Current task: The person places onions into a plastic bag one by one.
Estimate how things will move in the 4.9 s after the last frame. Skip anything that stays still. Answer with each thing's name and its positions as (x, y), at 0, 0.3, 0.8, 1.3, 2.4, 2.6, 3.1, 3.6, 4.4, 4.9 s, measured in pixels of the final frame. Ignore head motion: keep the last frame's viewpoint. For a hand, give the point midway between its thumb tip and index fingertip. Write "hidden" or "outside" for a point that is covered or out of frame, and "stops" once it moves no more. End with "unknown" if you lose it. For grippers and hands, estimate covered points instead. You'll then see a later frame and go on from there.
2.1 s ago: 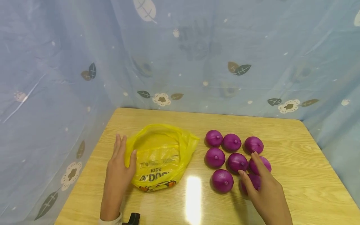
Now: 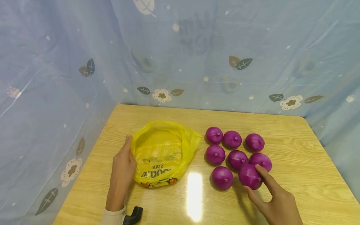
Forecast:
purple onion: (250, 176) (235, 164) (198, 151) (164, 136) (149, 142) (148, 141) (145, 142) (144, 142) (146, 146) (146, 146)
right hand: (252, 179) (237, 167) (201, 153) (163, 137) (149, 144) (148, 144) (144, 143) (143, 144) (164, 137) (227, 138)

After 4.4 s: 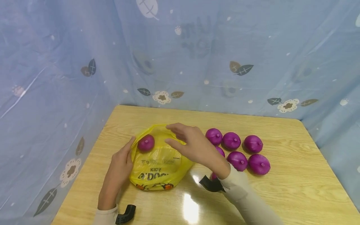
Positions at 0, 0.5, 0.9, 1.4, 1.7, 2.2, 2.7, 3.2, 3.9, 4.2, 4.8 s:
purple onion: (259, 164) (259, 164) (259, 164) (259, 164) (259, 164) (259, 164) (259, 164) (259, 164) (261, 157) (253, 148) (225, 131)
right hand: (167, 134) (228, 136) (262, 147) (268, 161) (268, 165) (266, 165) (262, 164) (262, 165) (264, 158) (255, 149) (226, 132)

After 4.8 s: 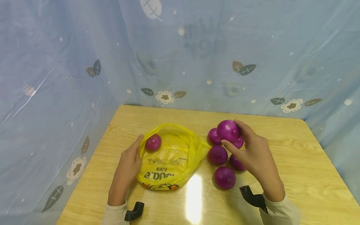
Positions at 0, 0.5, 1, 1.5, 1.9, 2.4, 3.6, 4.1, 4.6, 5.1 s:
purple onion: (228, 131) (195, 131) (175, 139) (171, 140) stops
right hand: (229, 132) (195, 132) (175, 139) (171, 142) (170, 142) (169, 140) (178, 130) (202, 127) (230, 133) (236, 143)

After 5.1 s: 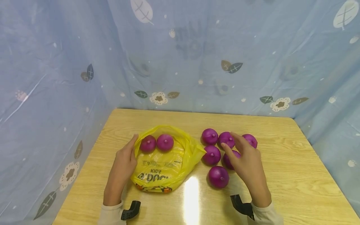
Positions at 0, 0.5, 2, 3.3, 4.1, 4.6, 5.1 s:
purple onion: (218, 177) (218, 177) (216, 178) (206, 156) (191, 142) (184, 138) (182, 139)
right hand: (228, 141) (223, 158) (217, 180) (209, 160) (193, 144) (185, 140) (182, 139)

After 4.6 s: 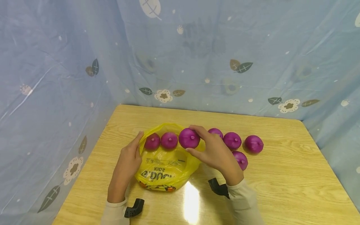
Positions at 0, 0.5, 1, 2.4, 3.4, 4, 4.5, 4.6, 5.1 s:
right hand: (189, 139) (186, 139) (186, 140) (185, 139) (224, 131) (259, 131) (269, 136) (269, 138) (263, 143)

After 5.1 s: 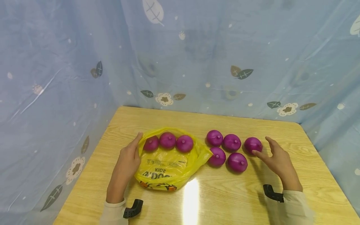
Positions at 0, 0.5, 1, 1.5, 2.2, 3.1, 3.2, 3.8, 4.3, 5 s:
purple onion: (253, 146) (253, 146) (252, 144) (252, 144) (243, 130) (174, 139) (173, 141) (154, 154) (149, 159) (147, 159)
right hand: (262, 144) (258, 144) (254, 144) (254, 144) (245, 130) (174, 139) (171, 141) (152, 155) (148, 161) (145, 162)

